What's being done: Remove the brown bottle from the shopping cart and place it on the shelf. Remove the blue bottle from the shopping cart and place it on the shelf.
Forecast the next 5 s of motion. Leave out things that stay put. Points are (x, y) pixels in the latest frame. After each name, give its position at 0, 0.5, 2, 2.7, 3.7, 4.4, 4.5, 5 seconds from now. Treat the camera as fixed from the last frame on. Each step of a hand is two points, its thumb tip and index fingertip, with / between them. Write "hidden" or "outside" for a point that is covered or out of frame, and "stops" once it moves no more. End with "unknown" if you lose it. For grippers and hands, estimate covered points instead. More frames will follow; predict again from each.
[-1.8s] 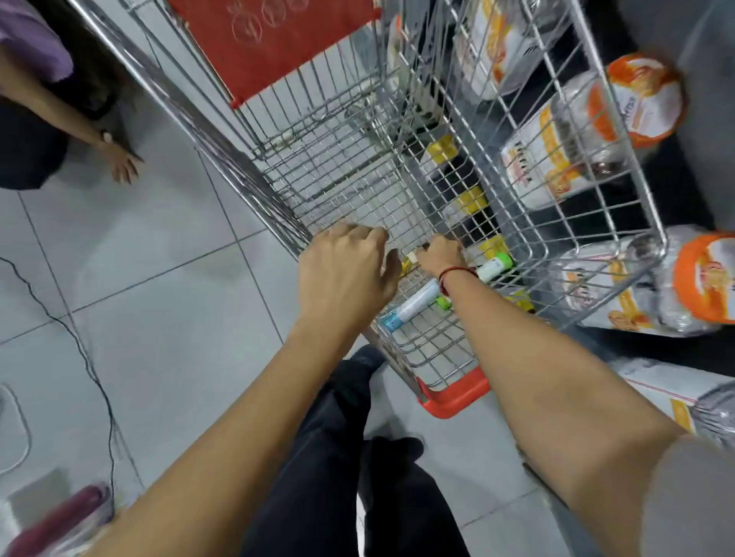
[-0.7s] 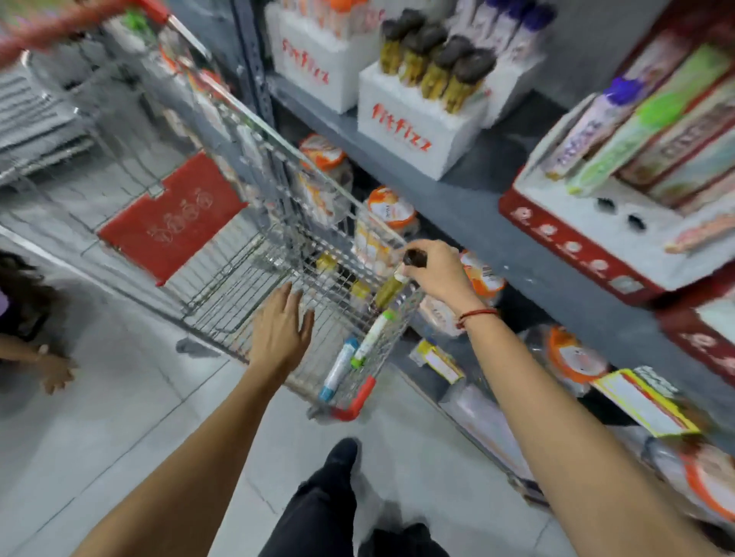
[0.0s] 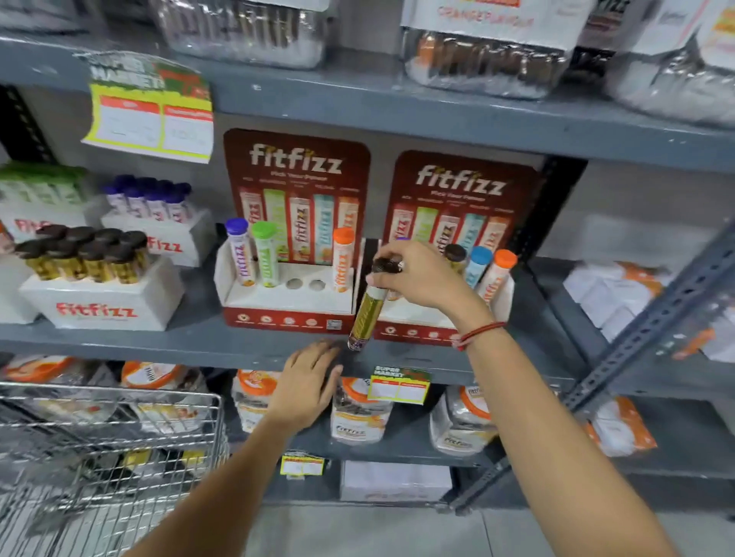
brown tube bottle with dark cap: (370, 306) (373, 295) (292, 256) hidden hidden hidden hidden (294, 254)
blue tube bottle with blue cap: outside outside outside outside outside outside outside (167, 461)
left hand: (343, 361)/(335, 351) (344, 374)/(341, 351) (272, 361)/(268, 338) (199, 369)/(199, 352) outside outside outside outside
right hand: (367, 276)/(371, 268) (383, 283)/(367, 264) (282, 232)/(295, 231) (255, 247)/(270, 240) (165, 533)/(178, 526) (159, 550)/(168, 537) (160, 548)/(156, 542) (159, 448)/(168, 430)

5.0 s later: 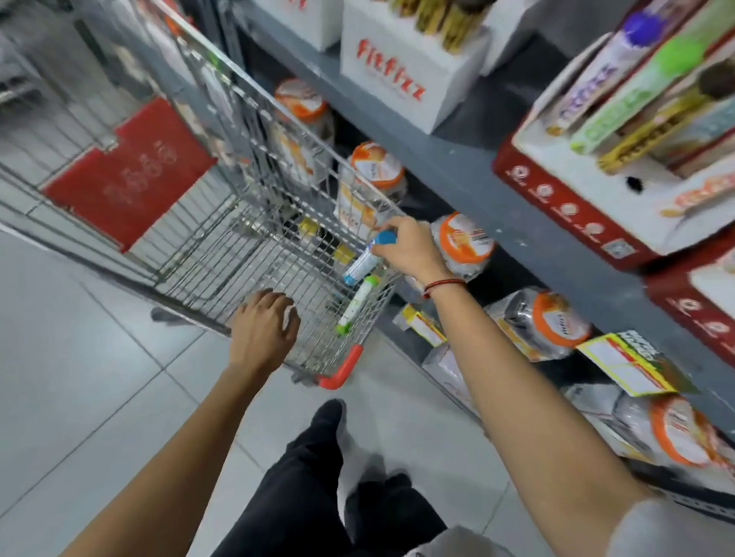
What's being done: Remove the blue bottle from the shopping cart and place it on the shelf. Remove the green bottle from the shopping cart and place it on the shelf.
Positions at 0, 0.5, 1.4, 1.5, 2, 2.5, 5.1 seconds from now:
blue tube bottle with blue cap: (367, 260) (718, 225) outside outside outside outside hidden
green tube bottle with green cap: (357, 304) hidden hidden hidden hidden hidden (349, 319)
left hand: (293, 310)/(287, 308) (528, 256)/(533, 230) (553, 289)/(581, 253) (551, 283)/(576, 244) (551, 278)/(574, 235) (543, 278)/(571, 235) (300, 319)/(293, 326)
right hand: (372, 246)/(381, 234) (696, 180)/(718, 158) outside outside outside outside (354, 283)/(358, 280)

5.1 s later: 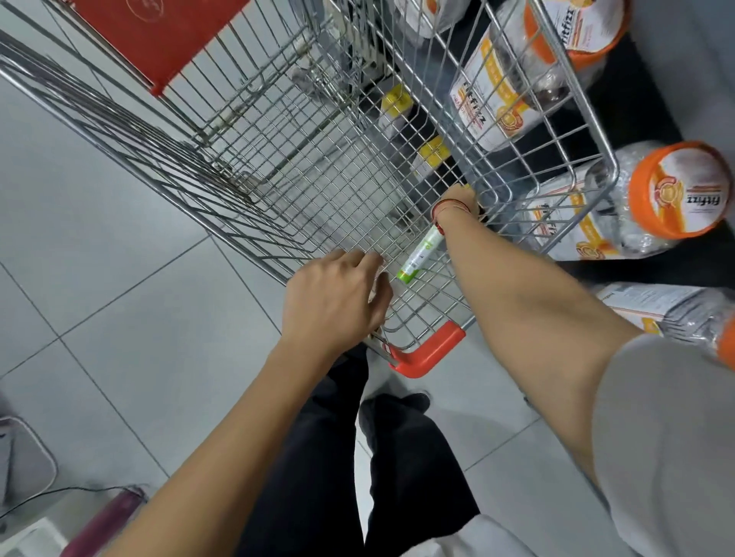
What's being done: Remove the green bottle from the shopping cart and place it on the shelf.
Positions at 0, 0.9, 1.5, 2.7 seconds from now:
green tube bottle with green cap: (423, 251) outside hidden hidden
left hand: (383, 274)/(368, 276) (529, 252)/(539, 223) outside outside
right hand: (445, 211)/(450, 206) outside unknown

